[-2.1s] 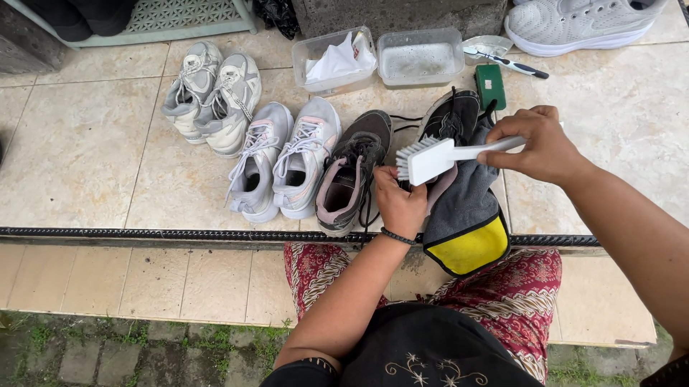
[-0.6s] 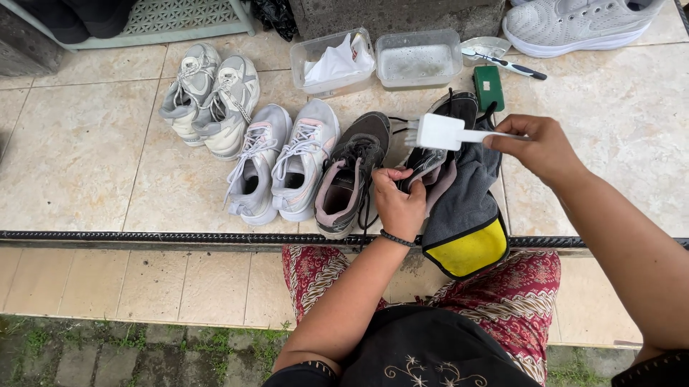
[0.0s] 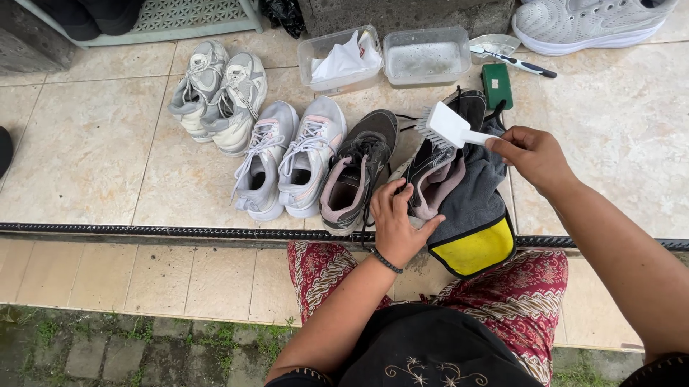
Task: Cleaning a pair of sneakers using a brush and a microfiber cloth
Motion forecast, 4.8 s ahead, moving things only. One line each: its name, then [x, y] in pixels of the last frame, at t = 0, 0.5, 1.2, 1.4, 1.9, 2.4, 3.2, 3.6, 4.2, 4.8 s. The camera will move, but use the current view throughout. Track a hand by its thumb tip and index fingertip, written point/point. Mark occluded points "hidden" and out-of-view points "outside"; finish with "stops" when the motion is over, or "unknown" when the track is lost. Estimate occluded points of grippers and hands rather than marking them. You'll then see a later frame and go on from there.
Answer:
white scrub brush: [466, 135] [475, 141] [485, 137] [461, 161] [453, 135] [437, 164] [455, 142] [455, 158] [479, 129] [476, 133]
black sneaker with pink lining: [439, 159] [443, 156] [449, 151] [452, 146] [447, 148] [451, 148] [452, 152] [457, 145] [454, 157] [452, 155]
left hand: [443, 216]/[410, 189] [442, 204]/[423, 194] [444, 195]/[425, 185] [441, 195]/[425, 187] [442, 199]/[427, 195] [445, 203]/[433, 199] [445, 203]/[435, 203] [441, 201]/[432, 202] [444, 202]/[436, 200] [447, 203]/[436, 199]
right hand: [490, 143]/[497, 154] [501, 157]/[507, 166] [499, 162]/[506, 170] [479, 180]/[485, 184] [475, 150]/[477, 143] [458, 175]/[460, 170] [481, 155]/[481, 149] [477, 163]/[486, 162] [496, 127]/[504, 119] [486, 127]/[487, 119]

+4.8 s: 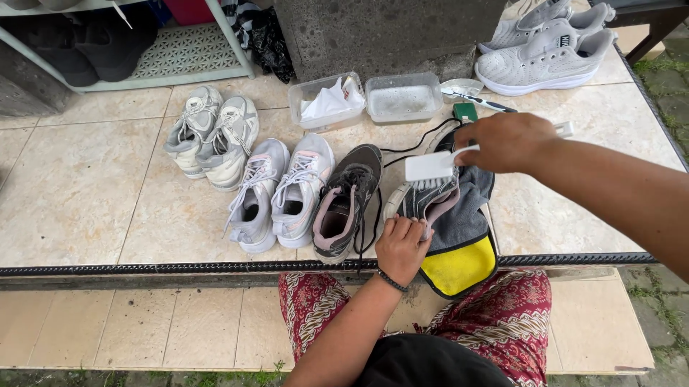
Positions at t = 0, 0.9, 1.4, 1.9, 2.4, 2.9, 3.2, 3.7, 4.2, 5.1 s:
white scrub brush: [452, 161] [441, 163] [444, 184] [473, 143] [464, 152] [494, 131] [469, 166] [470, 170] stops
black sneaker with pink lining: [433, 183] [429, 184] [438, 177] [433, 184] [432, 186] [428, 176] [422, 171] [432, 164] [424, 174] [418, 172]
left hand: [431, 228]/[421, 224] [427, 226]/[421, 226] [428, 226]/[421, 224] [428, 226]/[420, 226] [430, 225]/[420, 226] [420, 219]/[406, 216] [416, 202]/[392, 203] [435, 198]/[418, 186] [417, 183]/[437, 167] [399, 174]/[410, 170]
right hand: [461, 156]/[461, 149] [450, 161]/[453, 148] [453, 183]/[454, 173] [481, 143]/[487, 131] [482, 159]/[491, 154] [519, 141]/[517, 148] [477, 179]/[466, 191] [473, 186]/[466, 201] stops

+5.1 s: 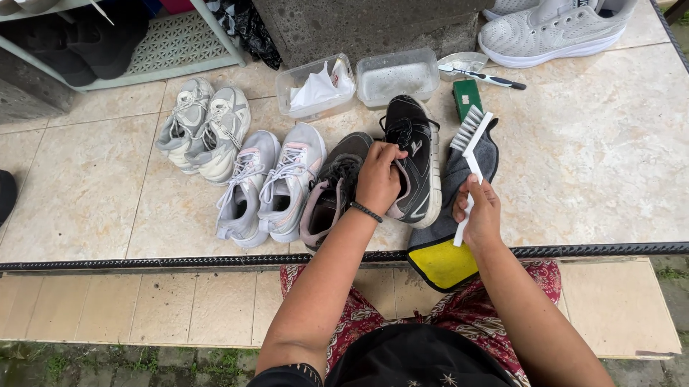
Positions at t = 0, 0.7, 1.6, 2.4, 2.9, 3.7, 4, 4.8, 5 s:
white scrub brush: [470, 158] [437, 66] [414, 67] [417, 40] [421, 57] [450, 193] [468, 182] [449, 155] [464, 180]
right hand: [472, 174]/[464, 189] [449, 85]/[456, 72] [436, 77]/[431, 64] [432, 60]/[432, 43] [432, 72]/[438, 62] [478, 209]/[465, 192] [492, 199]/[482, 181] [474, 172]/[461, 154] [493, 191]/[476, 177]

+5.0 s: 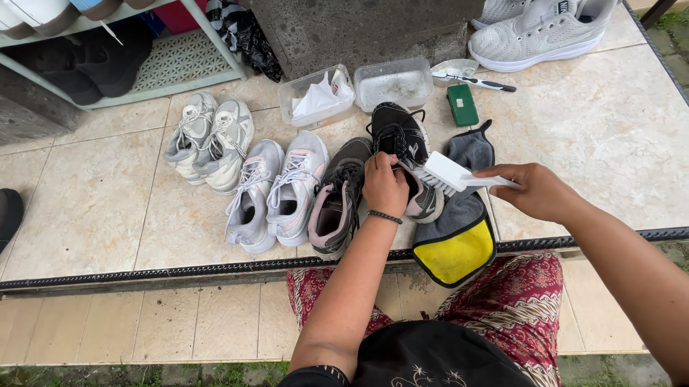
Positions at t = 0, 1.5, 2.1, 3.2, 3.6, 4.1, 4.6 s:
white scrub brush: [464, 180] [463, 168] [468, 183] [463, 217] [455, 210] [453, 209] [447, 193]
right hand: [492, 188]/[475, 175] [489, 177]/[479, 164] [495, 193]/[482, 181] [488, 229]/[478, 215] [477, 224]/[466, 209] [472, 224]/[463, 208] [466, 207]/[458, 191]

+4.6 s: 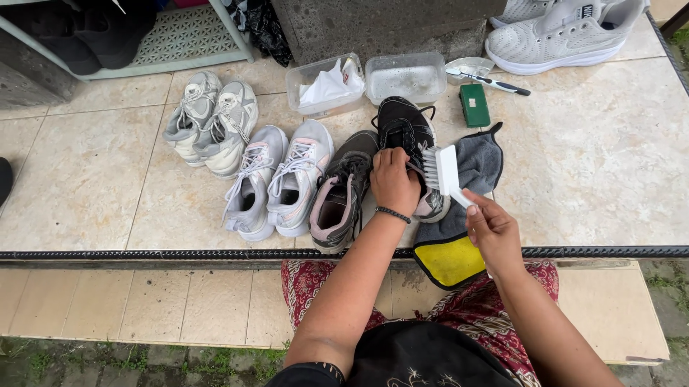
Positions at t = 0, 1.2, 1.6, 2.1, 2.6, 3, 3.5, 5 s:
white scrub brush: [454, 192] [458, 214] [460, 190] [456, 203] [462, 187] [472, 200] [471, 205] [462, 213]
right hand: [472, 208]/[466, 192] [476, 232]/[469, 214] [475, 206]/[470, 189] [473, 222]/[470, 203] [477, 201]/[474, 187] [486, 212]/[483, 199] [488, 217]/[483, 205] [475, 224]/[470, 213]

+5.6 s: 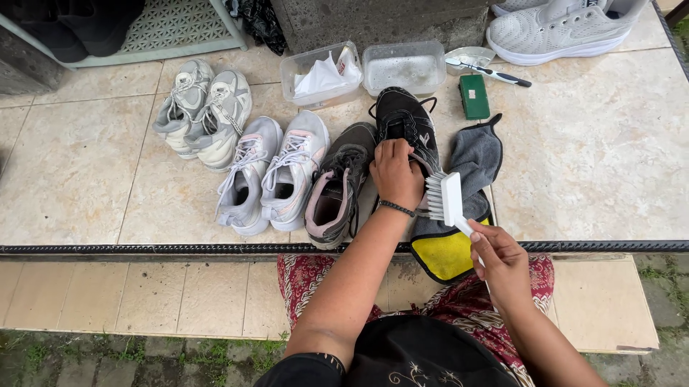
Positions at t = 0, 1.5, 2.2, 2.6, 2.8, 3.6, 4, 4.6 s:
white scrub brush: [460, 221] [479, 204] [486, 195] [476, 192] [497, 185] [430, 62] [416, 74] [419, 51]
black sneaker with pink lining: [409, 147] [411, 150] [421, 139] [417, 137] [420, 138] [412, 146] stops
left hand: [412, 159]/[409, 155] [429, 197]/[429, 188] [450, 156]/[448, 148] [443, 152]/[444, 145] [444, 152]/[444, 148] [445, 182]/[442, 179] stops
right hand: [474, 234]/[470, 223] [496, 222]/[491, 208] [507, 212]/[504, 194] [487, 216]/[487, 197] [510, 207]/[511, 187] [440, 68]/[434, 61] [431, 75]/[424, 77] [431, 56]/[423, 52]

